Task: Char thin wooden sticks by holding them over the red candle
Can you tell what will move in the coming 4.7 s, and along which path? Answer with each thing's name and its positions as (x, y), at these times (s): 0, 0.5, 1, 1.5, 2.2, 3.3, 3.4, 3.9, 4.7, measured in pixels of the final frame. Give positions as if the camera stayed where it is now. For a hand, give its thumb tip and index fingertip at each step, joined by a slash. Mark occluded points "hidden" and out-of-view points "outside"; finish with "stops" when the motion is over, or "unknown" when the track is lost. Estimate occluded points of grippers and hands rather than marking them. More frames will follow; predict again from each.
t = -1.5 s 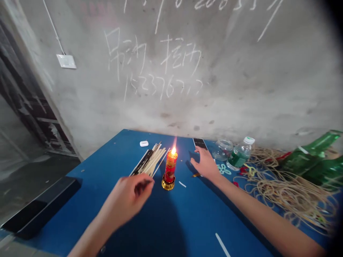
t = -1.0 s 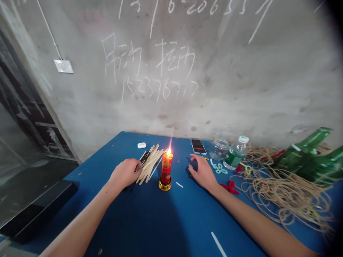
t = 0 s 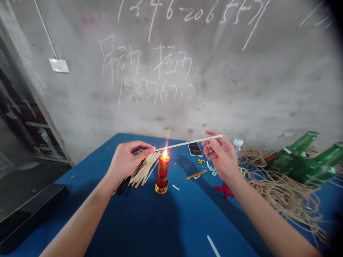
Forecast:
thin wooden stick: (188, 143) (192, 147) (193, 151) (195, 151) (196, 152) (191, 153) (190, 153) (187, 153) (185, 153)
left hand: (152, 150)/(152, 150) (153, 153)/(152, 150) (153, 153)/(153, 152) (153, 154)/(154, 152) (146, 149)/(147, 148) (148, 152)/(150, 150) (149, 152)/(150, 151) (147, 150)/(149, 149) (144, 147)/(145, 148)
right hand: (211, 140)/(206, 134) (207, 143)/(205, 145) (211, 146)/(210, 150) (212, 148)/(211, 151) (213, 148)/(213, 151) (206, 150)/(205, 153) (206, 150)/(205, 153) (202, 151)/(201, 154) (199, 150)/(199, 154)

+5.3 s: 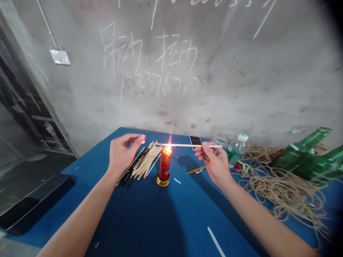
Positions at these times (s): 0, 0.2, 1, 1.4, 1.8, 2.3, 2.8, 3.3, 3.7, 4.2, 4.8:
thin wooden stick: (188, 146) (188, 146) (192, 146) (190, 146) (189, 146) (186, 147) (184, 147) (181, 146) (179, 147) (177, 146) (176, 147)
left hand: (143, 138)/(145, 138) (143, 138)/(145, 139) (143, 137)/(144, 139) (141, 137)/(144, 142) (137, 148)/(137, 153) (136, 151)/(135, 156) stops
right hand: (204, 143)/(202, 147) (204, 143)/(203, 147) (208, 142)/(207, 147) (206, 143)/(204, 148) (204, 144)/(202, 148) (202, 145)/(200, 148) (199, 145)/(198, 148) (197, 144)/(196, 148) (195, 145)/(194, 148) (192, 144)/(192, 148) (191, 144)/(190, 148)

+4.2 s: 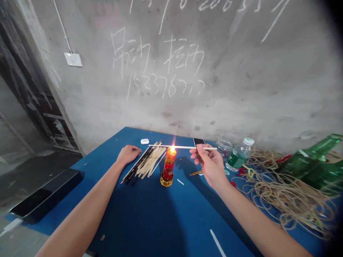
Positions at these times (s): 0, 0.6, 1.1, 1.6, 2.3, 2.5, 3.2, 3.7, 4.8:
thin wooden stick: (183, 147) (181, 147) (180, 147) (178, 147) (176, 147) (176, 147) (176, 144) (173, 146) (171, 147)
right hand: (198, 146)/(197, 149) (197, 145)/(196, 149) (197, 145)/(195, 149) (194, 145)/(192, 149) (191, 146)/(190, 148) (191, 146)/(190, 148) (192, 143)/(190, 146) (189, 145)/(187, 150) (186, 145)/(185, 150)

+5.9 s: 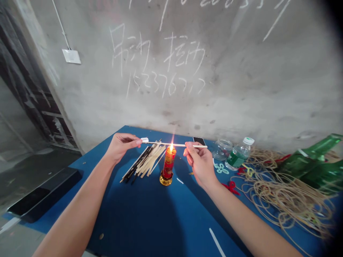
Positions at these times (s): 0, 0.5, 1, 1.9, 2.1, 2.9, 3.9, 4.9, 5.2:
thin wooden stick: (173, 144) (169, 143) (168, 143) (167, 144) (169, 144) (170, 144) (162, 142) (158, 142) (158, 142)
left hand: (141, 143)/(139, 142) (138, 139)/(137, 140) (136, 140)/(134, 141) (134, 139)/(132, 141) (137, 140)/(135, 140) (138, 140)/(137, 140) (129, 137)/(128, 138) (124, 135)/(122, 138) (123, 135)/(122, 138)
right hand: (187, 144)/(186, 149) (193, 141)/(190, 145) (193, 142)/(191, 146) (193, 143)/(193, 148) (195, 143)/(196, 148) (197, 142)/(198, 148) (191, 146)/(192, 147) (188, 148)/(187, 147) (187, 149)/(187, 147)

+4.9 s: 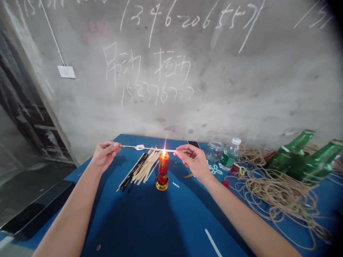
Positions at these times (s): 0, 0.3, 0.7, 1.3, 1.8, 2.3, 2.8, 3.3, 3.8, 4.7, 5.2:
left hand: (118, 145)/(117, 148) (118, 145)/(117, 147) (120, 144)/(119, 147) (117, 144)/(116, 147) (115, 143)/(115, 146) (115, 143)/(115, 144) (115, 143)/(115, 144) (114, 141)/(114, 144) (113, 141)/(114, 144) (120, 143)/(121, 145) (124, 145)/(125, 146)
right hand: (177, 152)/(177, 152) (177, 153)/(177, 152) (178, 151)/(178, 151) (178, 152)/(178, 151) (176, 153)/(176, 152) (176, 151)/(176, 151) (175, 153)/(174, 152) (175, 153)/(173, 152) (174, 152)/(172, 151) (180, 150)/(179, 150) (185, 149)/(184, 149)

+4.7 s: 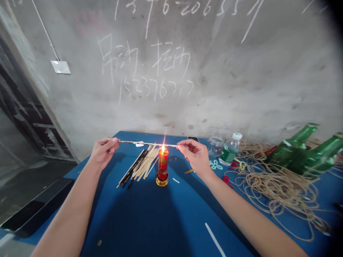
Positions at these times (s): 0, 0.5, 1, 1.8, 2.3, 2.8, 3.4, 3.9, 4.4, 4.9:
thin wooden stick: (147, 143) (153, 144) (155, 145) (152, 146) (149, 144) (148, 145) (147, 146) (144, 146) (141, 146) (151, 145)
left hand: (118, 139)/(118, 142) (122, 141)/(122, 143) (124, 143)/(123, 144) (121, 143)/(120, 145) (118, 141)/(117, 141) (118, 145)/(115, 142) (116, 144)/(113, 142) (112, 143)/(109, 142) (110, 143)/(107, 142) (120, 143)/(118, 144)
right hand: (179, 146)/(178, 146) (184, 145)/(183, 145) (187, 146)/(186, 146) (184, 148)/(184, 148) (181, 147)/(179, 145) (180, 149)/(179, 148) (178, 150)/(177, 149) (174, 150)/(175, 149) (172, 150)/(172, 150) (181, 146)/(179, 145)

